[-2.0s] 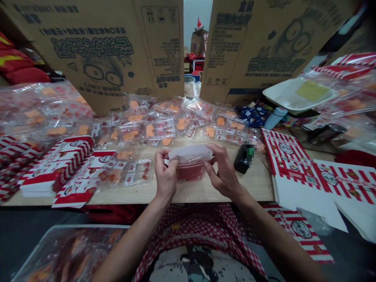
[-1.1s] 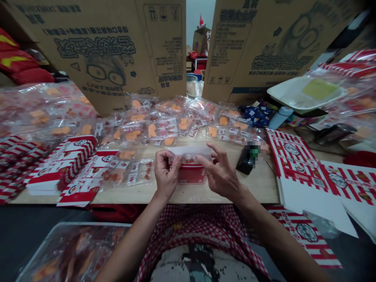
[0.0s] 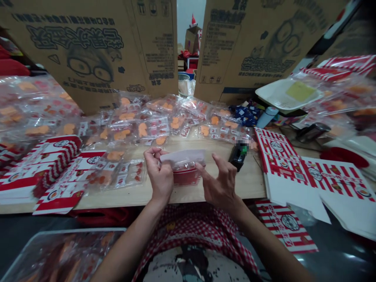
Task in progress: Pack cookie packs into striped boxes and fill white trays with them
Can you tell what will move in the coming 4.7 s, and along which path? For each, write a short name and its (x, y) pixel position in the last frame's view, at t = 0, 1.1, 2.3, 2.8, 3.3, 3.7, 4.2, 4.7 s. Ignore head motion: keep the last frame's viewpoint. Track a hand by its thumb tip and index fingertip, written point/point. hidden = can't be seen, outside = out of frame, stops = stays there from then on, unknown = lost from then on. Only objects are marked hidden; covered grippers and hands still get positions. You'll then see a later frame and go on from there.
red and white striped box: (184, 169) (189, 170) (192, 180) (188, 179) (186, 181) (186, 179) stops
left hand: (168, 161)/(159, 152) (176, 160)/(176, 154) (181, 175)/(184, 171) (180, 176)/(177, 171) (180, 176)/(172, 167) (173, 173)/(178, 171) (179, 172)/(180, 169) (183, 172)/(190, 166)
right hand: (206, 178)/(196, 168) (207, 159)/(205, 158) (208, 169)/(208, 169) (212, 179)/(204, 172) (205, 172)/(199, 170) (203, 171)/(197, 173) (205, 170)/(199, 160) (206, 167)/(202, 171)

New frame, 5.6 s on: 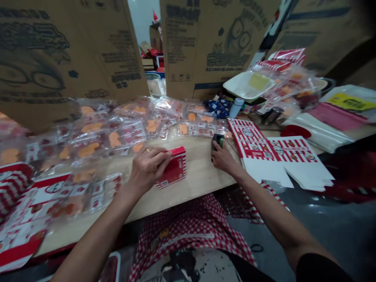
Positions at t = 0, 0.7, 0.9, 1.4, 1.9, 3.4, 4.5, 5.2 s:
red and white striped box: (172, 167) (184, 165) (184, 166) (181, 166) (179, 166) (152, 175) hidden hidden
left hand: (170, 160)/(171, 159) (180, 160)/(180, 159) (181, 163)/(179, 162) (174, 166)/(178, 167) (173, 169)/(171, 162) (168, 188)/(157, 170) unknown

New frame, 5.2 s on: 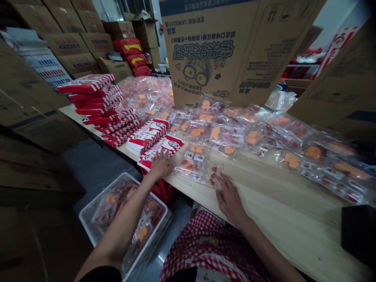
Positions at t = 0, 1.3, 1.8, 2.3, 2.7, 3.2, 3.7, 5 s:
red and white striped box: (162, 153) (165, 154) (256, 169) (279, 184) (278, 176) (278, 194) (277, 190) (259, 222)
left hand: (174, 163)/(171, 155) (151, 160)/(156, 153) (224, 171)/(237, 156) unknown
right hand: (220, 191)/(215, 177) (236, 201)/(226, 192) (307, 174)/(290, 164) (319, 192)/(309, 205) outside/(367, 169) unknown

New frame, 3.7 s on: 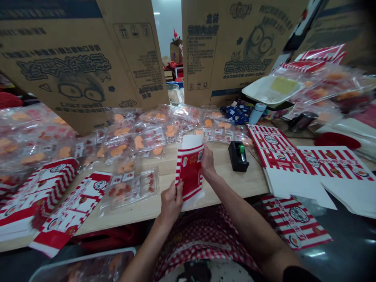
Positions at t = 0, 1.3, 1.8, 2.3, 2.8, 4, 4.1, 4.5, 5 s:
red and white striped box: (190, 168) (191, 200) (193, 212) (194, 210) (191, 213) (207, 162) (208, 162) (202, 162) (201, 164)

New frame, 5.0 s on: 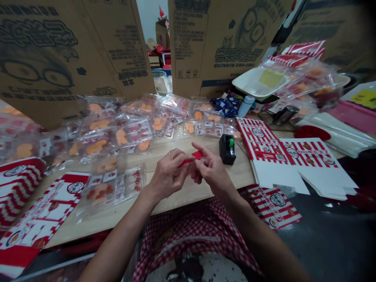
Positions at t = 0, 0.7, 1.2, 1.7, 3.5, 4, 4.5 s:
red and white striped box: (191, 162) (189, 153) (180, 169) (177, 176) (177, 176) (176, 167) (180, 186)
clear cookie pack: (122, 185) (122, 185) (122, 185) (115, 190) (205, 161) (234, 146) (219, 139)
left hand: (188, 164)/(194, 161) (161, 146)/(157, 140) (182, 183)/(180, 168) (137, 193)/(137, 182) (184, 151)/(177, 135) (192, 153)/(191, 150) (173, 151)/(172, 156)
right hand: (191, 159)/(191, 143) (220, 160)/(225, 145) (189, 176)/(184, 166) (188, 147)/(183, 144) (226, 156)/(220, 139) (242, 142)/(248, 130) (233, 131)/(235, 116)

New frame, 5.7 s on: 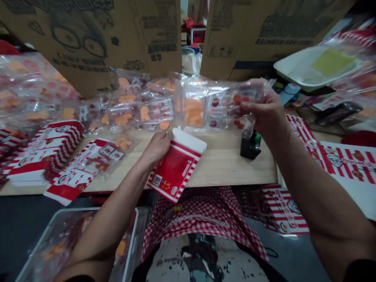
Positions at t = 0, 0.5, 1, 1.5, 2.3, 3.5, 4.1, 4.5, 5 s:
red and white striped box: (176, 166) (192, 181) (196, 189) (195, 191) (188, 192) (185, 192) (187, 190) stops
clear cookie pack: (219, 108) (216, 114) (220, 140) (203, 147) (180, 159) hidden hidden hidden hidden
left hand: (173, 136)/(172, 144) (179, 146)/(179, 150) (185, 149)/(187, 156) (182, 150)/(189, 159) (173, 160)/(174, 164) (174, 164)/(172, 172) (168, 165)/(170, 164) (171, 163)/(174, 161) (177, 162)/(177, 156)
right hand: (238, 107)/(244, 90) (228, 102)/(222, 84) (222, 117)/(209, 116) (197, 132)/(186, 134) (187, 159)/(175, 162) (196, 164)/(191, 166) (200, 161)/(195, 162) (200, 161)/(195, 159) (198, 160)/(196, 148)

